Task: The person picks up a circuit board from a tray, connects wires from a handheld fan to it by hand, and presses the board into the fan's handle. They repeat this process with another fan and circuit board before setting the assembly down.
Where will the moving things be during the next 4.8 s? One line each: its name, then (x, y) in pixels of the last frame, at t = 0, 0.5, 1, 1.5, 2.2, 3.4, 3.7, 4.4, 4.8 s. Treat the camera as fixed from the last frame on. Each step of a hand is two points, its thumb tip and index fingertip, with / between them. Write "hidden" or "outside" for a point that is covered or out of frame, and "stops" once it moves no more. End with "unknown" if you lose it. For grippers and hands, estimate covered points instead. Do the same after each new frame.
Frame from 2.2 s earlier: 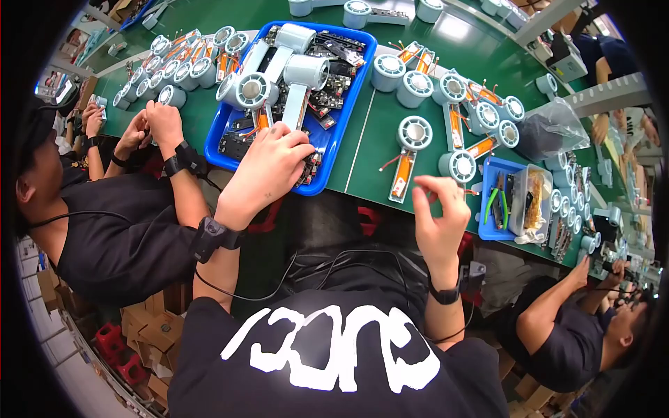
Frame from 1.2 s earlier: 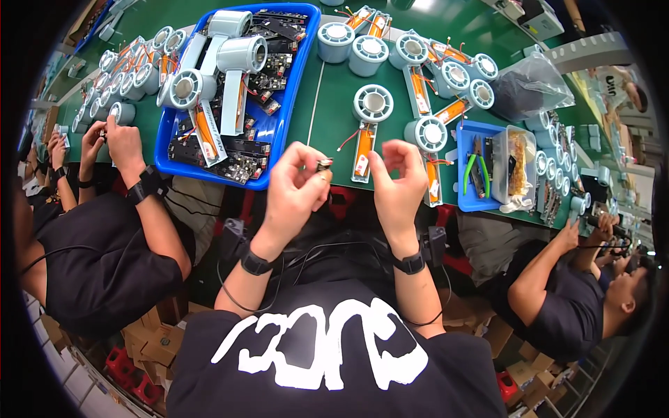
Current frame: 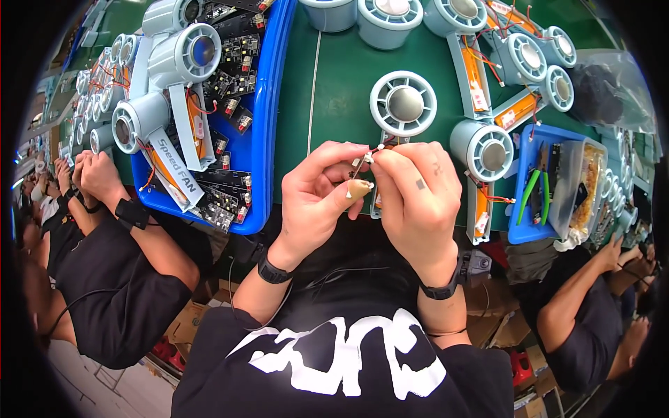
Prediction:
light blue handheld fan: (400, 125) (400, 132) (395, 132) (398, 144) stops
black circuit board: (358, 168) (354, 166) (350, 176) (346, 181) (442, 234) (445, 210) (449, 196) (430, 199) (428, 197)
left hand: (360, 185)/(361, 146) (353, 185)/(360, 155) (352, 192)/(359, 162) (344, 196)/(357, 167) (393, 192)/(398, 168) (391, 182)/(394, 165) (402, 193)/(408, 180) (401, 191)/(409, 187) (401, 189)/(406, 186)
right hand: (382, 164)/(381, 154) (370, 167)/(377, 156) (356, 171)/(366, 163) (376, 189)/(393, 176) (444, 231)/(465, 191) (449, 208)/(458, 167) (442, 211)/(456, 177) (420, 211)/(435, 184) (420, 208)/(429, 184)

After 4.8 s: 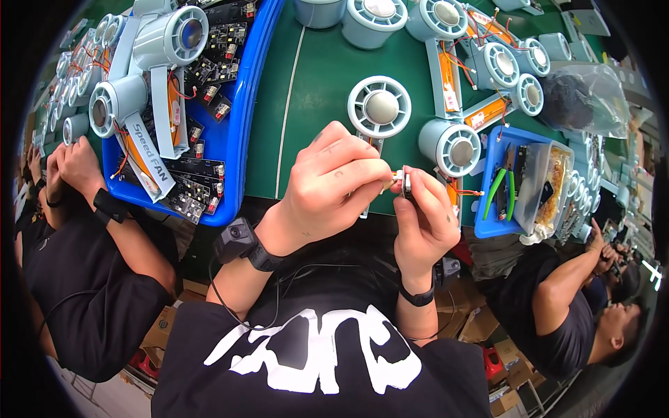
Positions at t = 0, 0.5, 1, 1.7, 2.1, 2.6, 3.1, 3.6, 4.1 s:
black circuit board: (406, 184) (404, 189) (398, 205) (417, 190) (402, 189) (395, 182) (393, 188) (390, 188) (391, 182)
left hand: (379, 175)/(387, 171) (384, 186)/(390, 173) (381, 206)/(393, 190) (380, 184)/(387, 177) (374, 181)/(384, 176) (369, 178)/(376, 171) (366, 187)/(370, 179) (360, 188)/(368, 181) (362, 184)/(365, 177)
right hand: (396, 196)/(407, 171) (393, 204)/(404, 176) (397, 216)/(395, 192) (403, 203)/(428, 178) (383, 199)/(404, 177) (386, 192)/(397, 172) (382, 198)/(394, 177) (379, 199)/(390, 177) (378, 195)/(388, 173)

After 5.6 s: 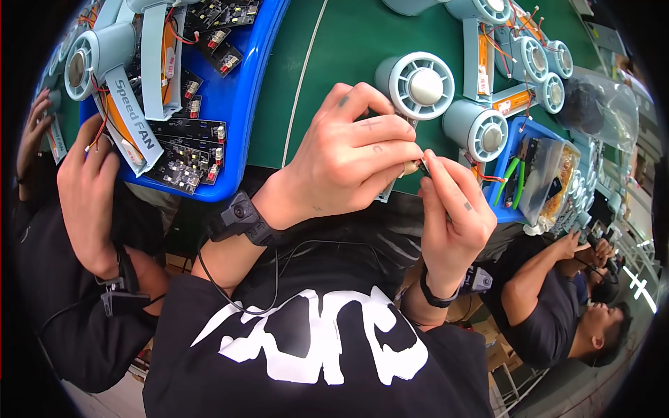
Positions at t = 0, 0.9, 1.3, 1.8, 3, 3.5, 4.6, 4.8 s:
light blue handheld fan: (415, 107) (415, 107) (415, 107) (426, 116) (439, 159) (419, 160) (363, 151) (357, 149)
black circuit board: (423, 167) (460, 189) (494, 276) (501, 327) (467, 336) (418, 318) hidden hidden
left hand: (402, 164)/(417, 149) (410, 174)/(421, 147) (425, 198)/(444, 183) (443, 197)/(454, 190) (397, 219)/(426, 204) (363, 220)/(385, 191) (316, 216)/(338, 186) (311, 215)/(336, 185)
right hand: (427, 178)/(429, 151) (451, 192)/(460, 153) (462, 221)/(468, 183) (458, 236)/(470, 204) (436, 225)/(459, 197) (403, 212)/(431, 189) (370, 182)/(396, 161) (363, 171)/(380, 153)

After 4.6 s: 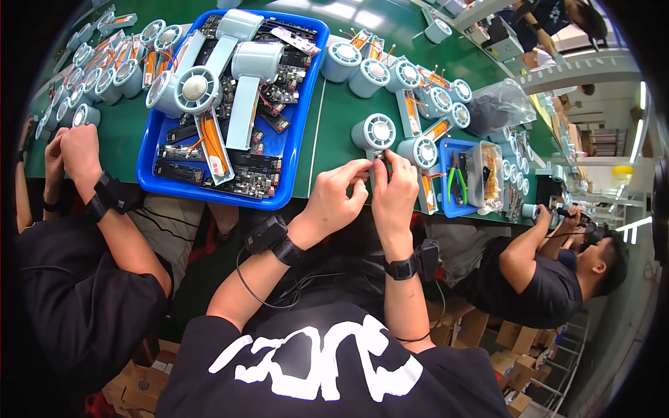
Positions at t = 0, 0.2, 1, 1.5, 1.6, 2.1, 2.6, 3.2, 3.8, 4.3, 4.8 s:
light blue handheld fan: (375, 146) (373, 146) (390, 127) outside outside (505, 64) stops
light blue handheld fan: (345, 56) (345, 56) (345, 56) (345, 56) (345, 56) (340, 55) (405, 31) (365, 135) (363, 129) stops
black circuit board: hidden hidden hidden hidden hidden hidden hidden hidden hidden (417, 200) (390, 193)
left hand: (359, 181)/(368, 163) (357, 181)/(367, 163) (354, 161)/(364, 145) (373, 156)/(380, 145) (377, 156)/(383, 145) (376, 167)/(383, 155) (382, 218)/(392, 205) (284, 134)/(277, 128) (304, 125)/(287, 128) (396, 199)/(386, 195) (394, 193)/(383, 170)
right hand: (380, 161)/(388, 151) (376, 157)/(379, 153) (410, 120)/(389, 135) outside/(421, 6) outside/(419, 8) (366, 23)/(373, 9) (443, 36)/(449, 10) (380, 121)/(412, 119) (448, 179)/(458, 167) (411, 216)/(427, 192) (408, 211)/(418, 199)

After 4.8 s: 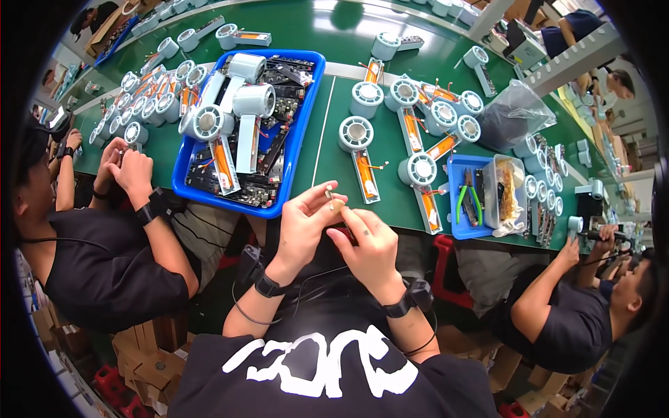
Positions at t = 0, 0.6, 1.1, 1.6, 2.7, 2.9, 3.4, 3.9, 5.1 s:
black circuit board: (332, 201) (344, 176) (336, 166) (338, 156) (336, 152) (336, 152) (340, 153) stops
left hand: (337, 201)/(337, 183) (345, 170)/(347, 155) (338, 162)/(339, 145) (339, 154)/(341, 138) (337, 155)/(340, 138) (336, 155)/(339, 140) (339, 156)/(343, 142) (339, 156)/(343, 142) (338, 161)/(345, 149)
right hand: (348, 217)/(351, 206) (368, 155)/(371, 148) (350, 155)/(347, 147) (349, 147)/(347, 138) (349, 146)/(347, 137) (347, 144)/(346, 136) (351, 147)/(350, 140) stops

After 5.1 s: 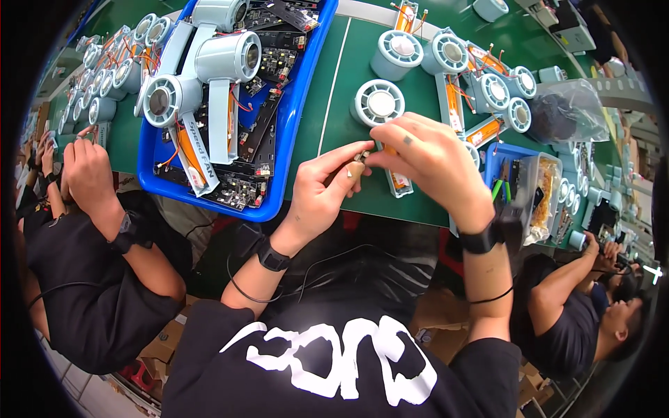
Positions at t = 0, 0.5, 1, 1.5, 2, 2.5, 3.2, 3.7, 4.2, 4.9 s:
black circuit board: (362, 159) (399, 188) (426, 166) (424, 173) (422, 169) (417, 169) (412, 171) (409, 172) (409, 175) (386, 183)
left hand: (356, 168)/(367, 145) (377, 182)/(380, 156) (403, 172)/(406, 165) (391, 172)/(400, 163) (395, 165)/(403, 155) (392, 162)/(397, 153) (393, 166)/(393, 159) (391, 171)/(392, 163) (391, 170)/(398, 156) (374, 182)/(379, 170)
right hand: (376, 160)/(382, 139) (395, 201)/(412, 162) (431, 183)/(433, 139) (416, 186)/(418, 159) (416, 181)/(424, 154) (408, 180)/(421, 158) (403, 184)/(412, 164) (402, 184)/(407, 166) (399, 192)/(407, 168) (388, 198)/(387, 176)

